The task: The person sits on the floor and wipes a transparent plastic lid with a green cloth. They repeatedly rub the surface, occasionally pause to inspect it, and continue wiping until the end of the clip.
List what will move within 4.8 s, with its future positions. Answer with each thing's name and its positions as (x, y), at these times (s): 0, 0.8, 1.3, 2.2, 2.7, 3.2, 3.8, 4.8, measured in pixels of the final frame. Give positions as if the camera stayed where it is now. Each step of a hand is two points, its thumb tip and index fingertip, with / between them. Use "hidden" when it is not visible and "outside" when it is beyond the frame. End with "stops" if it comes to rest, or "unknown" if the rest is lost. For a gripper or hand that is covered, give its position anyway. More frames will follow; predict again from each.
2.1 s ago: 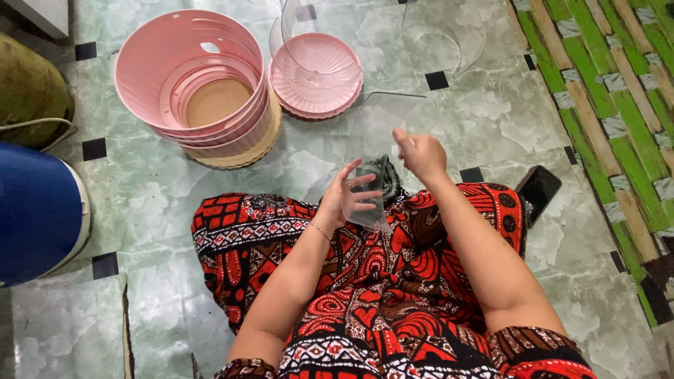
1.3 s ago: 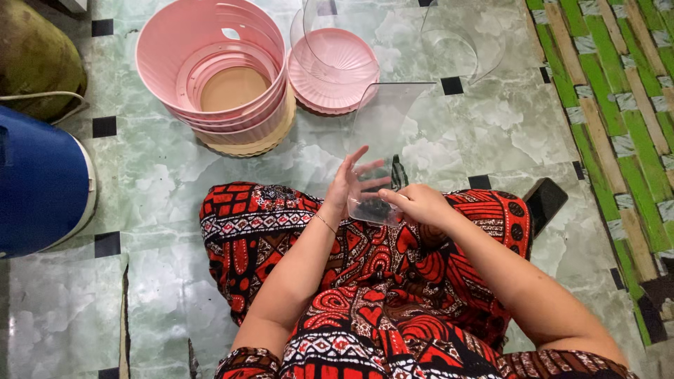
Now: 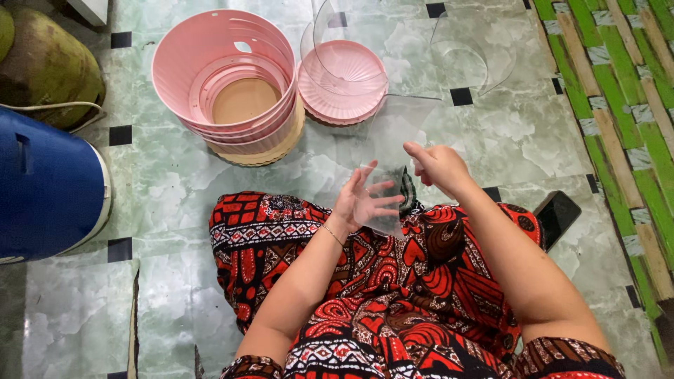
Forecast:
clear curved plastic lid: (390, 160) (358, 145) (357, 140) (362, 151) (390, 162) (398, 180) (404, 198) (400, 194)
green checked cloth: (394, 192) (394, 192) (375, 212) (444, 125) (353, 173) (378, 186) (425, 147) (375, 194)
small clear spray bottle: (419, 166) (465, 157) (471, 162) stops
left hand: (356, 167)/(376, 161) (336, 157)/(353, 139) (320, 142)/(350, 132) (329, 155)/(349, 138) (342, 176)/(368, 165) (359, 210)/(371, 177) (368, 223)/(377, 186) (344, 194)/(378, 186)
right hand: (406, 148)/(417, 177) (454, 159)/(495, 143) (374, 190)/(378, 176) (462, 124)/(480, 91) (360, 192)/(363, 168) (387, 206)/(384, 182) (416, 176)/(406, 145) (350, 209)/(360, 188)

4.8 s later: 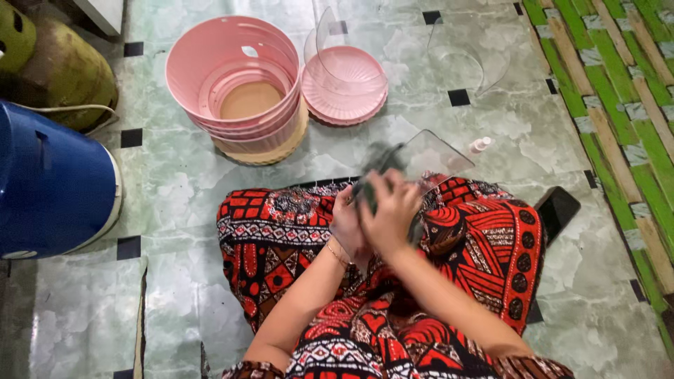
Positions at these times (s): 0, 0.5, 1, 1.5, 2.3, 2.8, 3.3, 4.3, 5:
clear curved plastic lid: (405, 187) (408, 173) (404, 177) (403, 179) (390, 179) (386, 207) (379, 208) (382, 228) (383, 209)
green checked cloth: (381, 184) (355, 196) (346, 216) (354, 192) (349, 218) (355, 205) (361, 204) (401, 158) (356, 213)
left hand: (351, 188)/(384, 181) (335, 182)/(368, 170) (325, 181)/(368, 172) (329, 192)/(370, 181) (330, 195)/(355, 181) (336, 191)/(373, 192) (340, 211)/(365, 185) (341, 216)/(370, 183) (337, 209)/(362, 190)
right hand: (357, 202)/(367, 182) (344, 208)/(353, 193) (342, 210)/(349, 195) (350, 203)/(359, 187) (345, 220)/(347, 209) (349, 220)/(355, 202) (355, 219)/(359, 199) (385, 187)/(387, 168) (345, 230)/(346, 210)

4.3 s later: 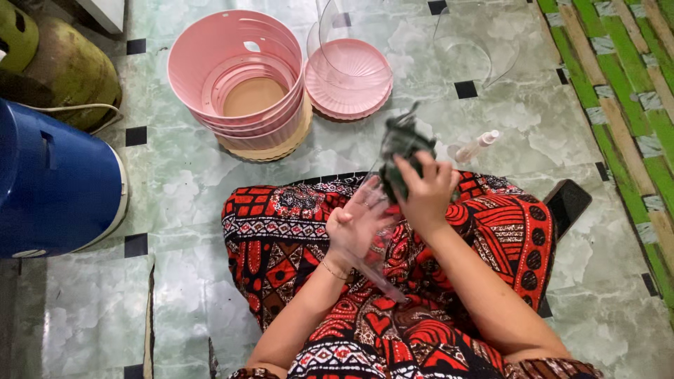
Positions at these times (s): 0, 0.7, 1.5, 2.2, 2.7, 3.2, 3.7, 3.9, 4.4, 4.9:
clear curved plastic lid: (388, 223) (388, 204) (421, 191) (417, 168) (425, 187) (415, 173) (397, 206) (389, 206) (373, 195) (368, 194)
green checked cloth: (405, 153) (360, 209) (375, 181) (346, 209) (353, 216) (357, 232) (434, 204) (429, 190) (419, 152) (401, 147)
left hand: (345, 211)/(375, 177) (341, 204)/(367, 184) (332, 182)/(375, 177) (309, 184)/(371, 162) (314, 187)/(378, 160) (307, 177)/(357, 152) (359, 197)/(379, 198) (381, 189)/(403, 171) (374, 168)/(430, 159) (411, 206)/(420, 179)
right hand: (390, 182)/(392, 162) (350, 226)/(351, 206) (364, 198)/(371, 177) (345, 226)/(343, 202) (347, 228)/(345, 206) (351, 247)/(353, 221) (440, 190)/(425, 175) (431, 167)/(430, 158) (392, 166)/(402, 142) (390, 176)/(395, 154)

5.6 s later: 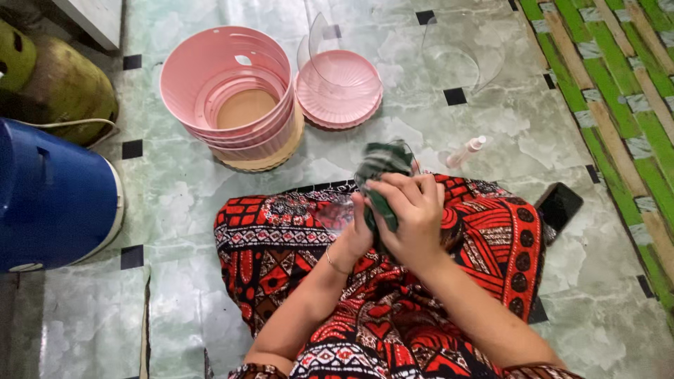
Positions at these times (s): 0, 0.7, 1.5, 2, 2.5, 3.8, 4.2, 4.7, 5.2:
clear curved plastic lid: (358, 200) (363, 199) (350, 200) (390, 208) (402, 206) (381, 207) (379, 211) (387, 199) (361, 185)
green checked cloth: (381, 184) (405, 175) (381, 205) (383, 145) (391, 149) (422, 186) (425, 214) (412, 256) (390, 263)
left hand: (354, 192)/(411, 171) (353, 189)/(388, 156) (316, 162)/(375, 131) (340, 189)/(418, 189) (355, 198)/(418, 189) (396, 225)/(405, 187) (389, 230)/(406, 200) (374, 202)/(395, 189) (335, 146)/(359, 154)
right hand: (376, 195)/(377, 177) (396, 188)/(397, 165) (354, 243)/(364, 226) (363, 148)/(375, 118) (373, 155)/(379, 131) (416, 176)/(436, 151) (426, 206)/(433, 188) (398, 249)/(403, 225) (384, 271)/(385, 250)

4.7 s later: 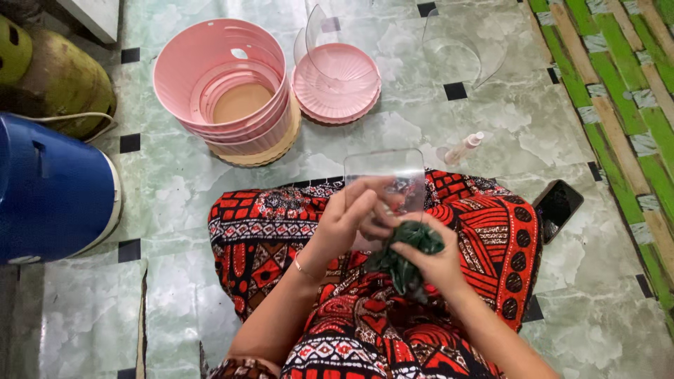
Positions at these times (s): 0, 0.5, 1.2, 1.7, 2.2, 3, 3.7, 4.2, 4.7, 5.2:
clear curved plastic lid: (384, 195) (358, 180) (367, 165) (357, 162) (395, 168) (400, 183) (396, 175) (351, 164) (358, 195) (391, 193)
green checked cloth: (409, 253) (386, 259) (399, 239) (407, 243) (415, 206) (429, 209) (414, 233) (399, 243) (415, 251) (425, 234)
left hand: (370, 197)/(392, 184) (331, 140)/(356, 148) (340, 183)/(352, 205) (342, 173)/(350, 197) (382, 224)/(366, 236) (378, 251)/(362, 247) (386, 208)/(377, 224) (338, 178)/(350, 196) (318, 167)/(336, 180) (333, 176)/(350, 178)
right hand: (395, 245)/(401, 220) (380, 267)/(381, 246) (393, 235)/(396, 219) (397, 240)/(401, 227) (425, 169)/(424, 162) (450, 165)/(447, 165) (416, 207)/(417, 201) (383, 246)/(392, 227) (415, 259)/(413, 233) (442, 234)/(444, 207)

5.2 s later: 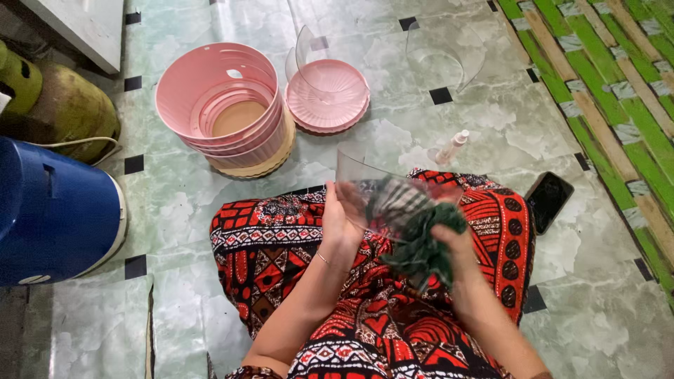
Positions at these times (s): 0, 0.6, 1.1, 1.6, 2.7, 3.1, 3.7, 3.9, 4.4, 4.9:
clear curved plastic lid: (384, 195) (410, 190) (390, 180) (387, 209) (353, 196) (386, 192) (384, 191) (380, 182) (371, 188) (367, 179)
green checked cloth: (419, 232) (457, 186) (406, 240) (424, 200) (373, 262) (409, 226) (401, 235) (405, 229) (397, 252) (387, 254)
left hand: (328, 183)/(344, 184) (391, 205)/(391, 209) (365, 179)/(378, 194) (397, 230)/(378, 235) (331, 173)/(330, 190) (381, 206)/(369, 220) (351, 190)/(358, 192) (365, 215)/(368, 227) (354, 184)/(358, 202) (344, 183)/(349, 203)
right hand: (435, 229)/(436, 204) (466, 150)/(455, 145) (395, 234)/(400, 218) (434, 164)/(429, 166) (365, 273)/(372, 254) (407, 196)/(406, 194) (406, 214)/(404, 208) (402, 203)/(401, 198) (385, 246)/(394, 231) (381, 254)/(390, 240)

